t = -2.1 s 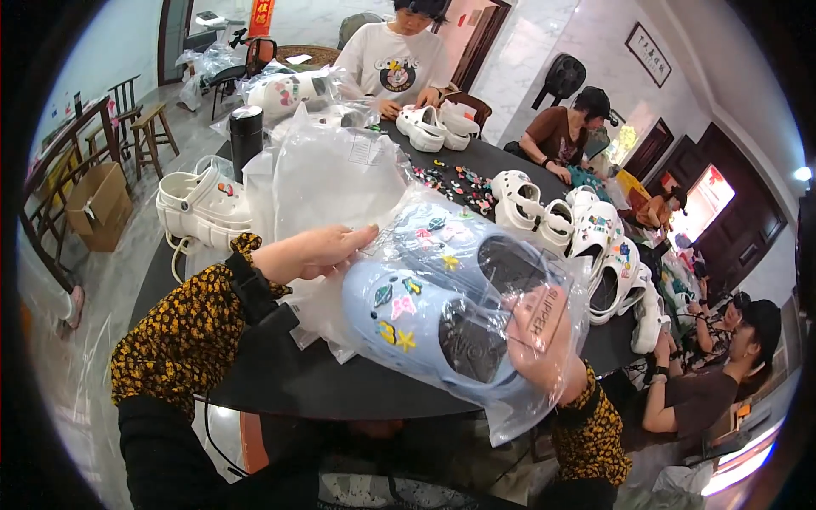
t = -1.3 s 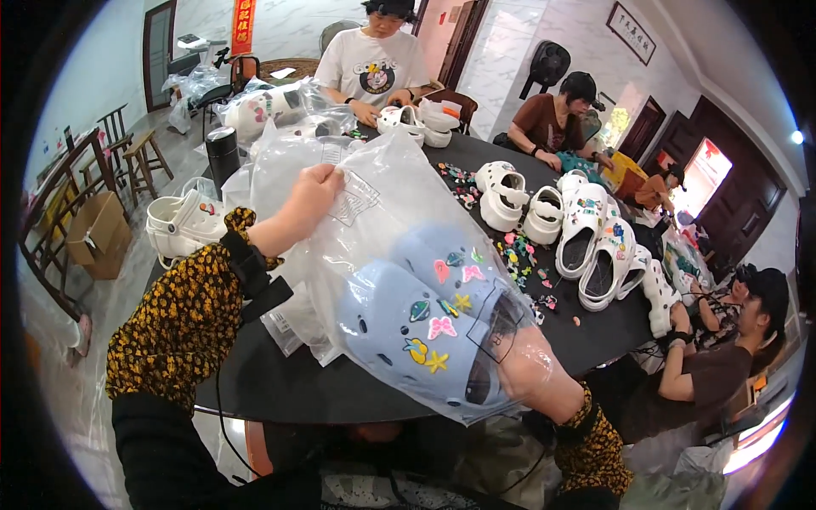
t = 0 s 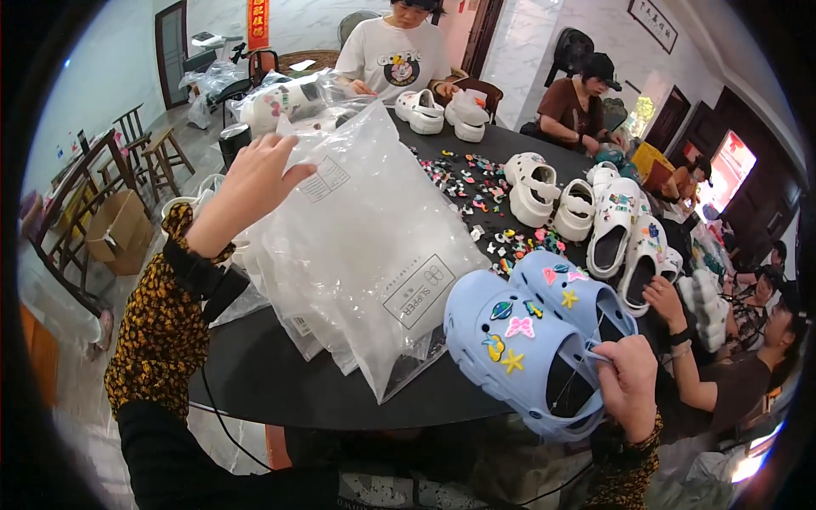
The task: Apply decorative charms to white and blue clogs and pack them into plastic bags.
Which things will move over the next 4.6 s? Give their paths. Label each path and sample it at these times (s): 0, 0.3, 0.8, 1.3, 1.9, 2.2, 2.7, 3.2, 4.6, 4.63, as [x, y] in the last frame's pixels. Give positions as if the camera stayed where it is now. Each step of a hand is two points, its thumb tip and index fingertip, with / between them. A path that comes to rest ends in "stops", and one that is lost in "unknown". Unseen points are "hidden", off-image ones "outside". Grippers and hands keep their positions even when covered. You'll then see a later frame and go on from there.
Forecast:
clear plastic shoe bag: [376, 242] [365, 250] [339, 202] [337, 182] stops
blue clog with charms: [523, 357] [493, 341] [402, 288] [386, 274] [384, 289] [381, 275] [384, 263] [386, 256] [374, 239] [374, 239]
blue clog with charms: [571, 303] [550, 283] [469, 240] [445, 231] [466, 309] [454, 334] [455, 334] [453, 332] [421, 305] [421, 305]
left hand: [308, 167]/[291, 141] [281, 219]/[275, 199] [279, 138]/[282, 109] [301, 231]/[300, 211] [355, 235]/[355, 222] [388, 289]/[374, 271] [425, 313]/[380, 286] [408, 294]/[393, 290] [403, 315]/[379, 313] [402, 314]/[378, 313]
right hand: [603, 363]/[602, 352] [580, 341]/[577, 331] [474, 283]/[471, 274] [445, 266]/[445, 262] [407, 355]/[410, 337] [509, 298]/[506, 286] [508, 291]/[503, 280] [501, 306]/[495, 289] [504, 251]/[499, 246] [503, 253]/[497, 247]

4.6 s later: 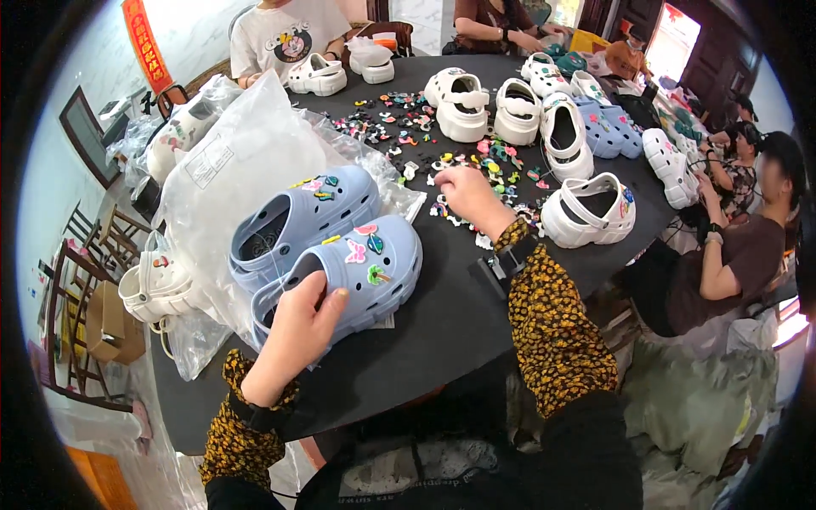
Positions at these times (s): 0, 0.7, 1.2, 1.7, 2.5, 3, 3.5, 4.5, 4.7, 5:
black and white charm: hidden [449, 194] [407, 227] [362, 281] [366, 280] [362, 283] stops
left hand: [344, 292]/[321, 300] [343, 296]/[337, 294] [343, 293]/[340, 291] [343, 289]/[350, 292] [343, 288]/[342, 303] [344, 290]/[349, 289] [345, 294]/[332, 301] [344, 294]/[339, 295] [346, 295]/[337, 300] [312, 275]/[310, 261]
right hand: [444, 182]/[436, 178] [452, 199]/[449, 190] [415, 236]/[406, 214] [379, 282]/[371, 273] [380, 291]/[377, 277] [386, 295]/[372, 285] [391, 312]/[369, 290] [421, 224]/[406, 224] [422, 216]/[406, 217] [441, 194]/[427, 188]

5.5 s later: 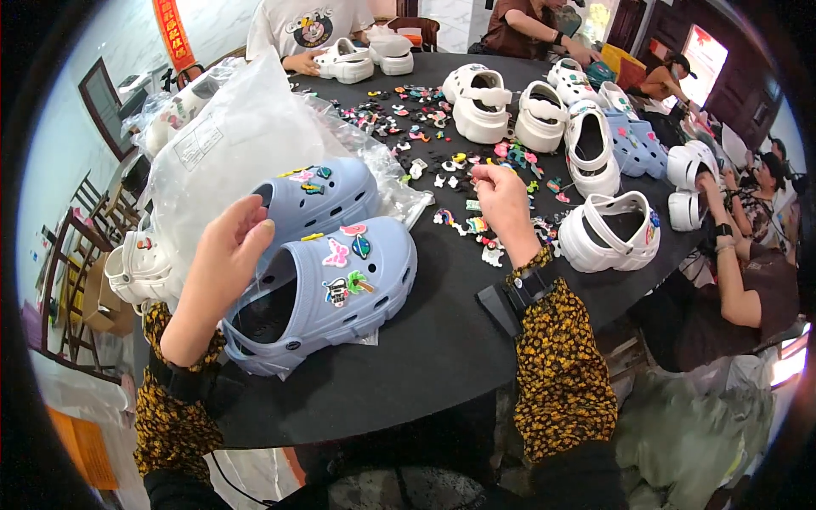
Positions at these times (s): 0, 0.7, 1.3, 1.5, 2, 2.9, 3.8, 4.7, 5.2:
blue clog with charms: [306, 204] [301, 203] [297, 208] [299, 206] [299, 206] [288, 164] [268, 172] [264, 179] [263, 183]
rainbow charm: hidden hidden [445, 198] [445, 187] [445, 187] [294, 163] [239, 179] [239, 177] [236, 170]
left hand: [266, 229]/[262, 203] [289, 224]/[280, 242] [289, 225]/[286, 246] [289, 225]/[287, 245] [291, 227]/[288, 246] [211, 189]/[238, 176] [208, 192]/[232, 189] [205, 191]/[231, 196] [213, 193]/[223, 223]
right hand: [482, 179]/[475, 171] [433, 214]/[421, 186] [451, 202]/[437, 180] [451, 190]/[439, 165] [454, 189]/[442, 168] [305, 186]/[308, 160] [256, 193]/[238, 183] [261, 198]/[235, 181] [280, 218]/[229, 186]

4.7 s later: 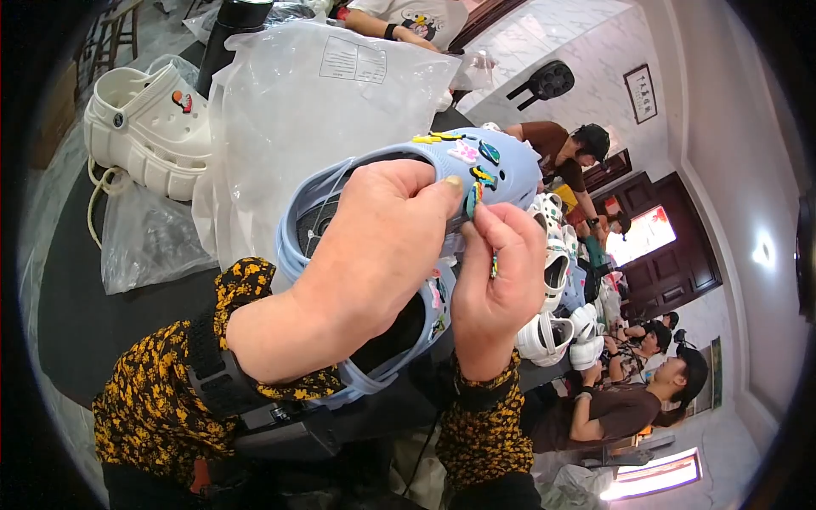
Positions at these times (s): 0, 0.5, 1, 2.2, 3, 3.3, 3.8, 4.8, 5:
blue clog with charms: [427, 185] [424, 186] [416, 187] [426, 211] [423, 213] [429, 214] [415, 214] [426, 211] [414, 214]
rainbow charm: [473, 198] [470, 186] [467, 184] [478, 217] [477, 220] [491, 224] [478, 219] [465, 221] [446, 212]
left hand: [460, 187]/[468, 211] [454, 190]/[442, 224] [454, 190]/[434, 229] [460, 207]/[445, 237] [464, 210]/[454, 244] [465, 210]/[447, 241] [463, 220]/[432, 250] [445, 210]/[422, 235] [424, 199]/[409, 216]
right hand: [474, 228]/[485, 207] [472, 252]/[463, 196] [466, 261]/[454, 199] [468, 242]/[486, 226] [469, 244]/[484, 228] [485, 243]/[502, 231] [465, 250]/[481, 228] [477, 283]/[474, 251] [463, 303]/[466, 277]

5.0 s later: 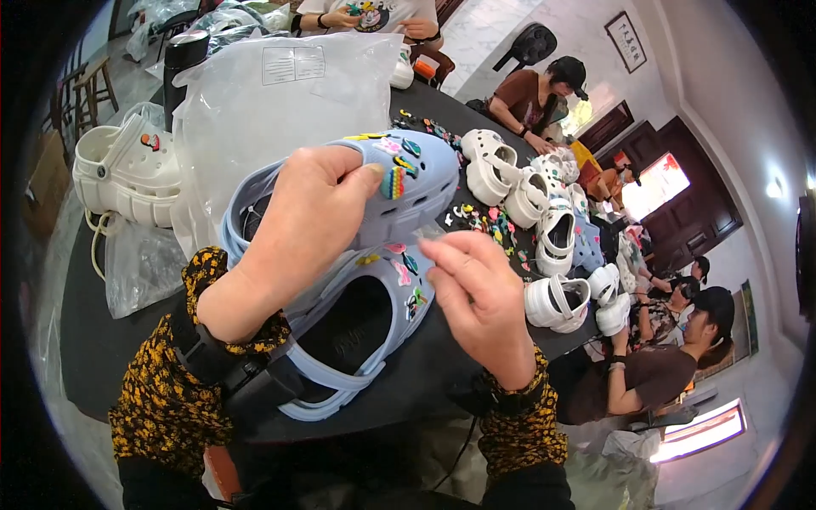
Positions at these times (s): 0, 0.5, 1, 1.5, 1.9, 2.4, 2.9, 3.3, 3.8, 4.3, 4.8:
blue clog with charms: [363, 191] [331, 222] [331, 222] [331, 222] [331, 222] [327, 221] [363, 225] [546, 180] [590, 199] stops
blue clog with charms: [357, 325] [345, 333] [398, 293] [398, 294] [391, 297] [402, 298] [430, 278] [578, 244] [606, 241] stops
rainbow charm: [394, 182] [387, 201] hidden hidden hidden hidden hidden hidden hidden hidden hidden
left hand: [371, 174]/[364, 195] [348, 135]/[354, 130] [312, 60]/[329, 59] [311, 50]/[329, 57] [318, 63]/[334, 72] [289, 68]/[313, 78] [304, 101]/[323, 113] [329, 157]/[336, 168] [355, 205]/[357, 214] [359, 219]/[361, 226] [302, 240]/[306, 243]
right hand: [434, 273]/[429, 245] [381, 304]/[388, 264] [474, 245]/[469, 220] [434, 243]/[414, 208] [430, 240]/[383, 201] [405, 232]/[382, 215] [414, 236]/[423, 238] [594, 200]/[593, 200] [566, 259]/[575, 251] [552, 288]/[559, 269] [483, 328]/[484, 315]

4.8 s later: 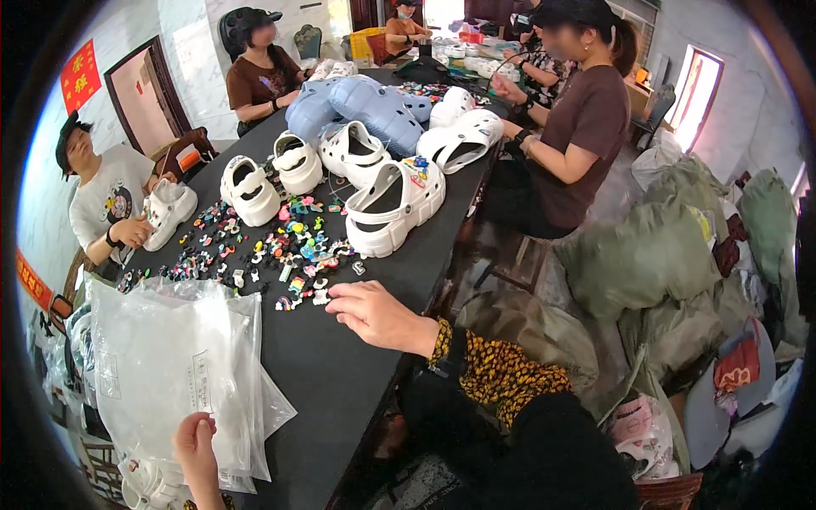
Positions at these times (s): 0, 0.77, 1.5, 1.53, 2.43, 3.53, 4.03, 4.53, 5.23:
olive green woven sack: [529, 338] [529, 338] [529, 338] [529, 338] [529, 338] [517, 361] [517, 363] [516, 363] [512, 374]
left hand: [202, 422]/[207, 418] [227, 428]/[234, 431] [230, 430]/[235, 426] [229, 430]/[235, 426] [204, 427]/[211, 425] [323, 424]/[318, 417] [318, 427]/[313, 416] [313, 438]/[305, 426] [312, 441]/[304, 428]
right hand: [341, 322]/[332, 312] [351, 323]/[346, 315] [354, 322]/[350, 314] [354, 322]/[350, 314] [457, 321]/[450, 313] [519, 376]/[524, 370] [539, 348]/[542, 353] [517, 362]/[514, 359] [520, 402]/[533, 393]

